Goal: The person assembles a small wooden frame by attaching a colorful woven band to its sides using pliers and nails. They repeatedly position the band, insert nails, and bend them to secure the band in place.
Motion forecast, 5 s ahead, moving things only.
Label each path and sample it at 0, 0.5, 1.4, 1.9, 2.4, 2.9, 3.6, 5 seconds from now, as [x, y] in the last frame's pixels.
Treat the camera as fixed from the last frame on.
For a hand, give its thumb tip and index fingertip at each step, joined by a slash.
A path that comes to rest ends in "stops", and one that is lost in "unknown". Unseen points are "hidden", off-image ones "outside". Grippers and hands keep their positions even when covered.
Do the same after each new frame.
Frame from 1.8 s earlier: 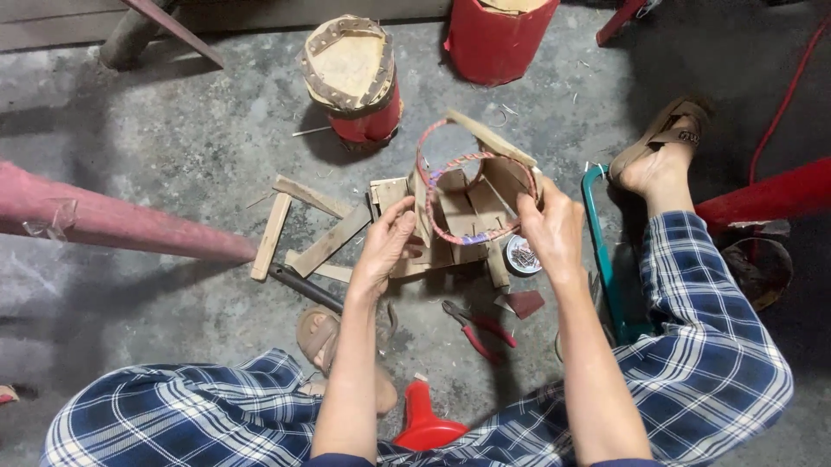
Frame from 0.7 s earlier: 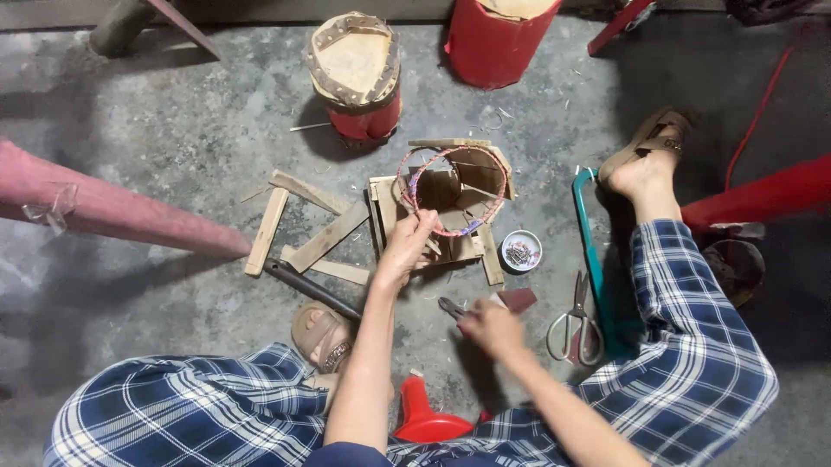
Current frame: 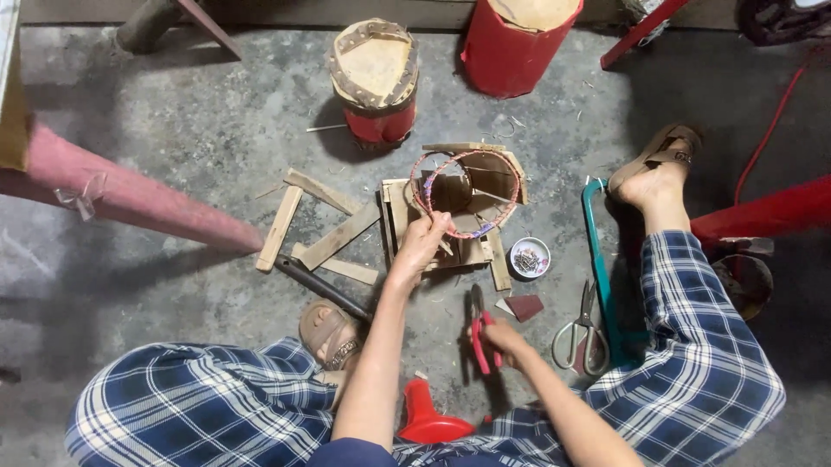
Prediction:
wooden slat frame with woven hoops: [467, 192] [472, 192] [485, 221] [473, 193] [467, 199] [468, 205] [471, 201] [472, 200]
red-handled pliers: [482, 331] [510, 292] [567, 260] [544, 239] [533, 247] [528, 262] [468, 344] [467, 288]
left hand: [445, 215]/[454, 230] [449, 220]/[454, 241] [461, 268]/[454, 271] [454, 240]/[450, 237] [448, 250]/[440, 250] [438, 260]/[449, 254] stops
right hand: [478, 342]/[470, 335] [500, 313]/[479, 289] [528, 256]/[547, 249] [513, 233]/[526, 229] [513, 235]/[525, 235] [513, 265]/[521, 255] [464, 333]/[467, 321] [464, 310]/[474, 285]

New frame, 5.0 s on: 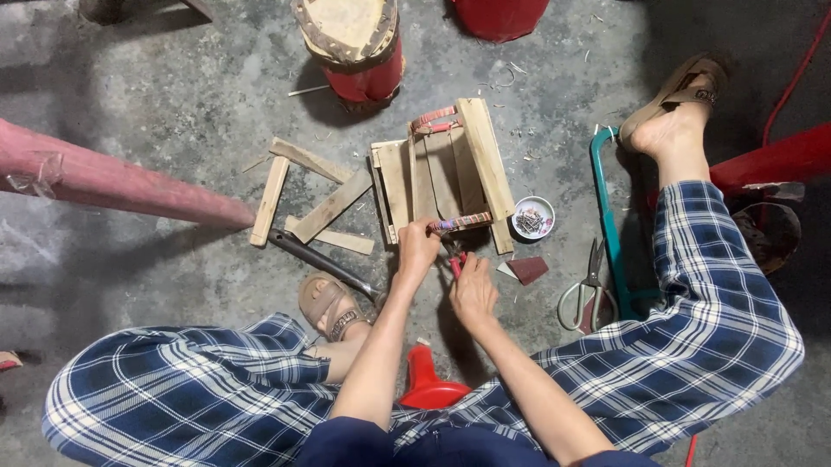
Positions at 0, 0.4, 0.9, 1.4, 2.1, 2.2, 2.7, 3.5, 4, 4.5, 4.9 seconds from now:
red-handled pliers: [457, 261] [453, 262] [455, 260] [452, 260] [454, 262] [459, 264] [478, 251] [470, 263] [456, 276] [457, 300] [457, 300]
left hand: [434, 232]/[442, 225] [431, 233]/[435, 235] [431, 233]/[435, 233] [430, 234]/[436, 234] [429, 235]/[438, 235] [426, 236]/[436, 237] [417, 238]/[424, 235] [424, 228]/[432, 222] [426, 228]/[431, 222] [423, 228]/[424, 221] [421, 227]/[424, 224]
right hand: [459, 282]/[469, 256] [448, 279]/[458, 272] [450, 276]/[458, 269] [443, 281]/[450, 267] [448, 284]/[452, 271] [454, 279]/[464, 271] [472, 251]/[484, 253] [467, 283]/[461, 272] [454, 299]/[450, 283] [462, 280]/[476, 266] [484, 217]/[490, 206]

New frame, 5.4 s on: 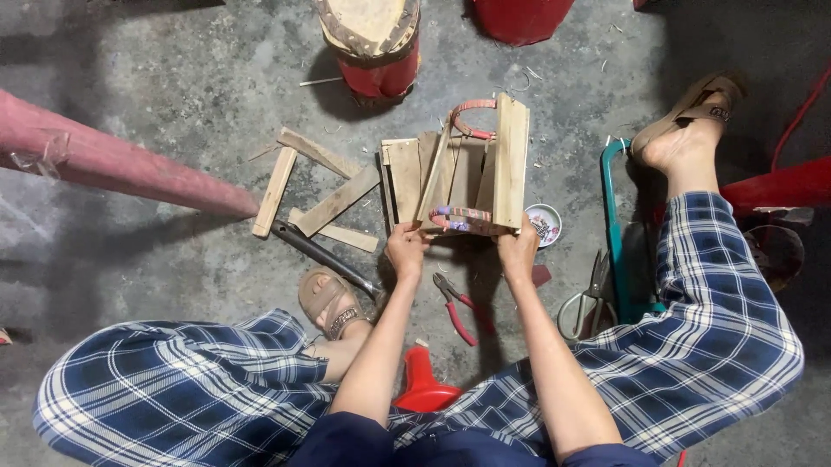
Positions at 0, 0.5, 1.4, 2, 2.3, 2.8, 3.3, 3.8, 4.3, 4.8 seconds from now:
wooden slat frame with woven hoops: [475, 167] [479, 164] [473, 167] [476, 163] [465, 164] [468, 168] [487, 169] [485, 167] [493, 163] [495, 165]
left hand: [417, 234]/[419, 224] [413, 237]/[410, 225] [445, 236]/[432, 218] [437, 231]/[433, 212] [432, 242]/[425, 215] [389, 228]/[393, 214] [416, 266]/[420, 256] [433, 242]/[431, 253] [427, 260]/[429, 257] [446, 283]/[451, 277]
right hand: [506, 222]/[506, 215] [513, 217]/[520, 196] [510, 213]/[517, 183] [510, 211]/[523, 182] [504, 213]/[513, 182] [506, 221]/[515, 184] [512, 222]/[531, 190] [509, 224]/[525, 194] [516, 220]/[537, 192] [514, 226]/[540, 193]

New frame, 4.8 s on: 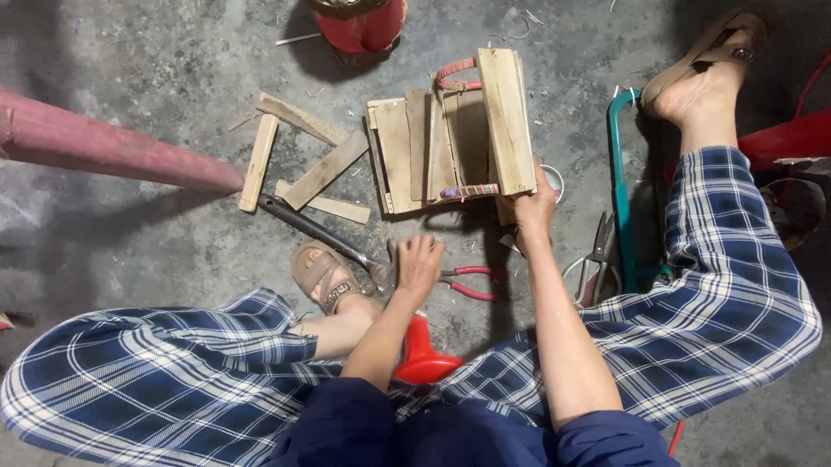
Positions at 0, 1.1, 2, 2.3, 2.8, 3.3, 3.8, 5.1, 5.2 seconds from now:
wooden slat frame with woven hoops: [480, 128] [466, 132] [457, 130] stops
left hand: [437, 254]/[441, 248] [427, 219]/[412, 199] [430, 206]/[432, 203] [423, 202]/[426, 200] [421, 209]/[425, 202] [427, 222]/[429, 221] [428, 220]/[428, 215] [424, 181]/[430, 177] [417, 181]/[423, 174]
right hand: [502, 192]/[528, 156] [493, 187]/[512, 156] [489, 176]/[503, 147] [490, 180]/[504, 149] [494, 182]/[505, 149] [496, 182]/[505, 149] [500, 183]/[509, 150] stops

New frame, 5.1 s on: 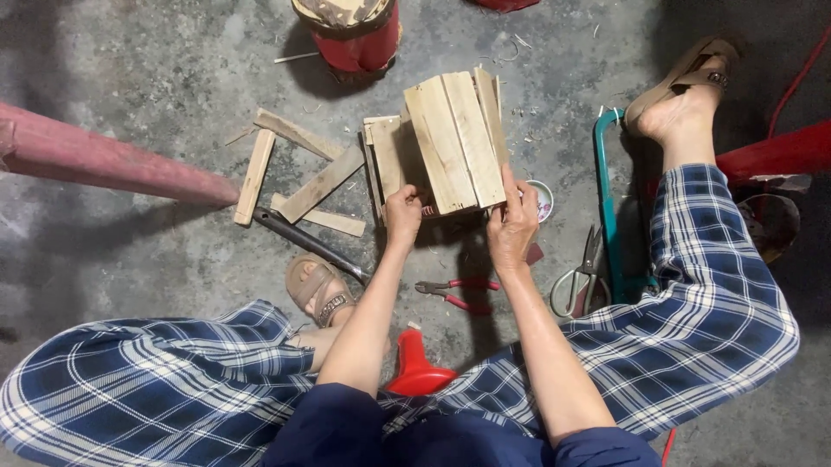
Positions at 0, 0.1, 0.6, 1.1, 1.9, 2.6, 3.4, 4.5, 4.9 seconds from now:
red-handled pliers: [458, 293] [458, 293] [458, 293] [458, 293] [458, 293] [458, 293] [458, 293] [464, 300] [477, 264]
left hand: [420, 196]/[426, 193] [413, 197]/[418, 190] [434, 236]/[433, 226] [440, 226]/[444, 232] [440, 224]/[440, 226] [439, 224]/[438, 227] [436, 232]/[438, 230] [441, 220]/[440, 228] [440, 226]/[440, 229]
right hand: [500, 200]/[503, 167] [499, 200]/[503, 166] [495, 201]/[498, 167] [494, 203]/[497, 168] [494, 203]/[495, 167] [494, 207]/[495, 167] [491, 206]/[492, 168] [461, 316]/[464, 289] [469, 289]/[471, 257]

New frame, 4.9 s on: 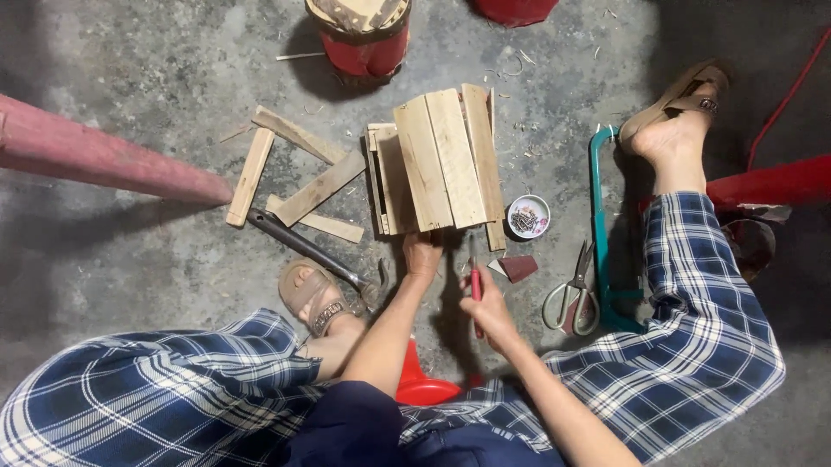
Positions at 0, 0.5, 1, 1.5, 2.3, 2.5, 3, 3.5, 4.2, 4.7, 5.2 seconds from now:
red-handled pliers: [475, 279] [464, 255] [458, 256] [469, 244] [462, 258] [462, 256] [459, 254] [470, 246] [474, 247] [471, 250] [465, 256]
left hand: [436, 236]/[435, 239] [436, 231]/[433, 236] [434, 231]/[433, 238] [438, 231]/[436, 236] [429, 240]/[430, 241] [428, 243]/[430, 250] [427, 246]/[426, 254] [427, 248]/[426, 257] [429, 249]/[427, 258] [436, 253]/[429, 253] [428, 246]/[407, 234]
right hand: [467, 304]/[468, 271] [454, 260]/[467, 245] [450, 265]/[465, 256] [456, 248]/[475, 236] [444, 268]/[455, 256] [450, 279]/[461, 268] [459, 272]/[472, 262] [455, 266]/[478, 253] [455, 258]/[482, 255] [455, 267]/[483, 260] [454, 269]/[478, 266]

